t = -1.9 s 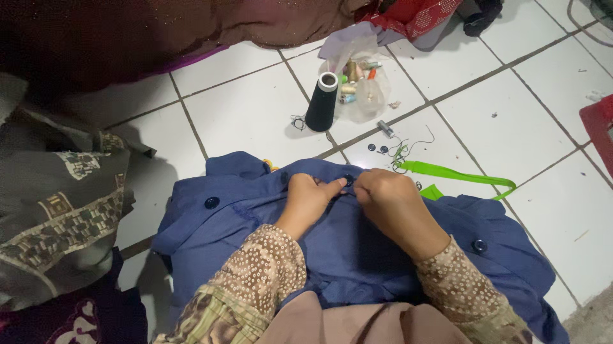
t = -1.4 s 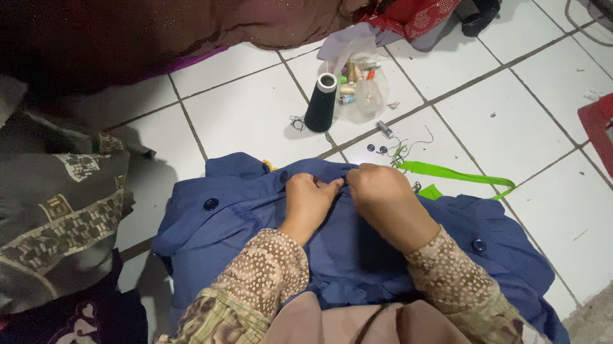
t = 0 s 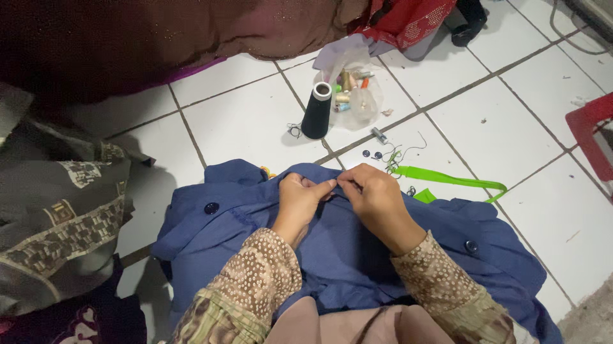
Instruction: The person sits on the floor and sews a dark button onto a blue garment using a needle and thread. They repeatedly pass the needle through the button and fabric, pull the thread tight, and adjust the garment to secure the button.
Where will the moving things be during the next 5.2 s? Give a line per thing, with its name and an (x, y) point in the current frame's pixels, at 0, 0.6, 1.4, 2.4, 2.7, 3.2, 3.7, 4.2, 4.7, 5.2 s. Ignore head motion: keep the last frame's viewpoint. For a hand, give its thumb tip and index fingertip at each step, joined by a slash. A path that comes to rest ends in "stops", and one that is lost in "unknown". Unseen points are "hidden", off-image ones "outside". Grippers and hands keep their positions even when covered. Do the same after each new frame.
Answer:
sewing needle with dark thread: (337, 182) hidden hidden hidden hidden hidden (336, 186) (394, 192) (370, 190) (352, 188)
left hand: (333, 181)/(320, 185) (332, 181)/(324, 181) (329, 178)/(322, 179) (341, 193)/(338, 198) (335, 185)/(334, 192) (331, 183)/(327, 193) (331, 183)/(332, 191) (331, 178)/(329, 180) (329, 172)/(327, 174) (329, 174)/(325, 172)
right hand: (343, 183)/(342, 178) (345, 203)/(337, 178) (351, 198)/(338, 178) (360, 190)/(348, 191) (381, 175)/(372, 158) (365, 194)/(360, 183) (339, 188)/(343, 183) (420, 181)/(424, 176) (565, 294)/(570, 294) (354, 190)/(360, 188)

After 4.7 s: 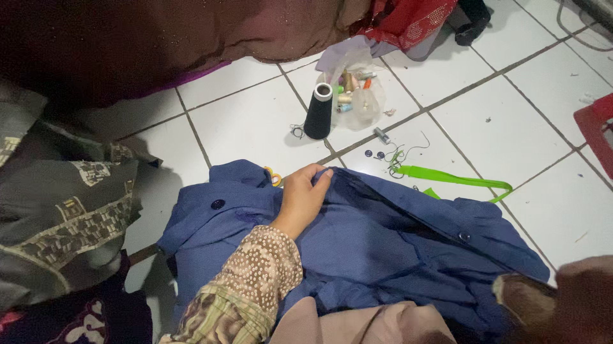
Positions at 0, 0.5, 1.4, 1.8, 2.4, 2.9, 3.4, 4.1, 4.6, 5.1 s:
blue garment: (349, 241) (348, 244) (345, 244) (349, 247) (358, 259) (358, 260) (358, 256) stops
sewing needle with dark thread: (370, 188) (352, 187) (351, 239) (356, 196) (373, 222) (371, 231) (365, 226) (363, 221) (363, 217) (361, 213)
dark round button: hidden (333, 169) (330, 169) (343, 186) (368, 219) (370, 219) (364, 206) (365, 207) (363, 203) (360, 201)
left hand: (331, 172)/(328, 174) (330, 173)/(326, 171) (326, 174)/(323, 172) (340, 198)/(345, 186) (348, 230)/(362, 215) (354, 233)/(363, 223) (353, 218)/(357, 211) (352, 220)/(359, 212) (355, 217)/(354, 209) (352, 213)/(352, 207)
right hand: (562, 286)/(568, 286) (355, 189)/(361, 187) (359, 249)/(366, 246) (364, 198)/(374, 196) (377, 226)/(388, 235) (378, 226)/(387, 233) (372, 233)/(376, 229) (370, 228)/(375, 227) (368, 224)/(374, 225) (366, 222)/(370, 221)

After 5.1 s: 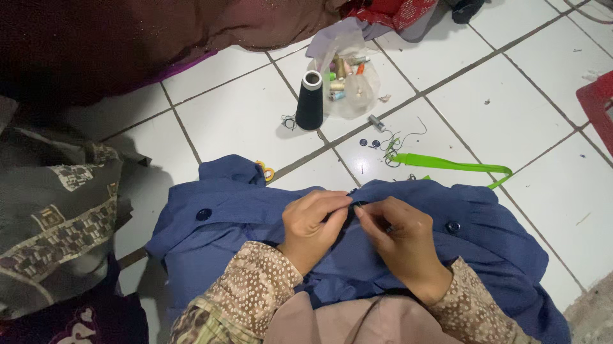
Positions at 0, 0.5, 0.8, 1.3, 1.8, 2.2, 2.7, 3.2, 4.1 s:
sewing needle with dark thread: (355, 204) (357, 203) (356, 202) (356, 213) (354, 199) (352, 188) (437, 175) outside (361, 182)
dark round button: (352, 192) (351, 190) (351, 190) (359, 199) (365, 205) (352, 198) (348, 191) stops
left hand: (345, 204)/(345, 199) (343, 201)/(342, 196) (343, 202)/(343, 196) (346, 213)/(350, 207) (347, 224)/(357, 212) (339, 217)/(347, 204) (333, 209)/(342, 196) (327, 204)/(340, 195) (334, 209)/(341, 197)
right hand: (360, 213)/(364, 212) (359, 213)/(364, 217) (359, 211)/(363, 214) (361, 218)/(376, 216) (381, 205)/(372, 196) (358, 188)/(358, 189) (484, 143)/(478, 151) (552, 124)/(550, 123) (367, 186)/(367, 192)

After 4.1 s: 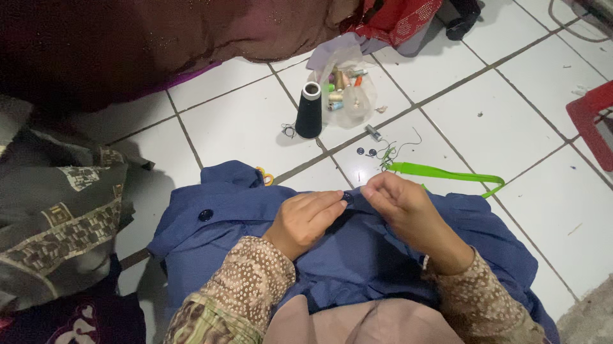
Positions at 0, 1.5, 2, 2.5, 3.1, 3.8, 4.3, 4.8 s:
sewing needle with dark thread: (360, 187) (349, 193) (343, 187) (341, 183) (348, 188) (341, 187) stops
left hand: (334, 213)/(342, 202) (335, 217)/(343, 205) (332, 205)/(338, 198) (330, 202)/(335, 194) (333, 209)/(340, 201) (332, 204)/(336, 196) (334, 207)/(339, 200) (333, 199)/(336, 190)
right hand: (366, 191)/(366, 197) (355, 199)/(360, 196) (351, 188)/(352, 183) (350, 172)/(349, 166) (349, 179)/(358, 171) (341, 177)/(349, 175) (337, 185)/(340, 184) (340, 182)/(338, 186)

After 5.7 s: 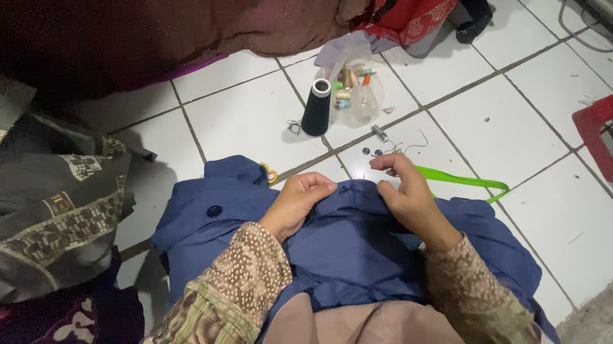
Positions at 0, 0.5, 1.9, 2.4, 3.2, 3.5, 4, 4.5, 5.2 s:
sewing needle with dark thread: (345, 190) (343, 192) (362, 86) (337, 178) (324, 168) (298, 161) (279, 124) (341, 189) (347, 180)
left hand: (332, 187)/(335, 188) (334, 187)/(337, 179) (343, 193)/(342, 192) (337, 183)/(338, 182) (323, 178)/(323, 181) (295, 160)/(296, 160) (276, 120)/(275, 122) (344, 191)/(342, 194) (346, 180)/(339, 181)
right hand: (383, 182)/(376, 167) (345, 207)/(348, 196) (381, 80)/(386, 70) (369, 196)/(360, 169) (355, 199)/(358, 183) (360, 201)/(361, 185) (363, 202)/(358, 194) (363, 197)/(355, 189) (369, 198)/(361, 183)

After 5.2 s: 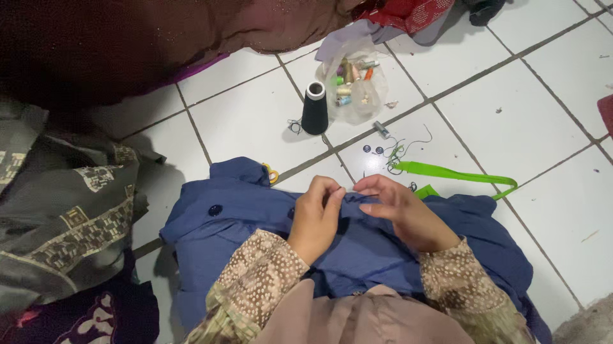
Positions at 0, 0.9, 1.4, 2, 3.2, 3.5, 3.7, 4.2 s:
blue garment: (345, 245) (345, 244) (348, 244) (347, 244) (343, 241) (342, 256) (340, 271) (332, 270)
left hand: (341, 191)/(335, 192) (328, 190)/(329, 192) (327, 191)/(327, 192) (331, 172)/(333, 174) (322, 203)/(319, 170) (255, 210)/(264, 207) (212, 225)/(224, 226) (291, 256)/(287, 247)
right hand: (364, 210)/(358, 194) (357, 203)/(360, 208) (365, 205)/(374, 210) (361, 206)/(370, 206) (381, 196)/(377, 191) (396, 215)/(390, 214) (381, 259)/(377, 253) (356, 280)/(355, 270)

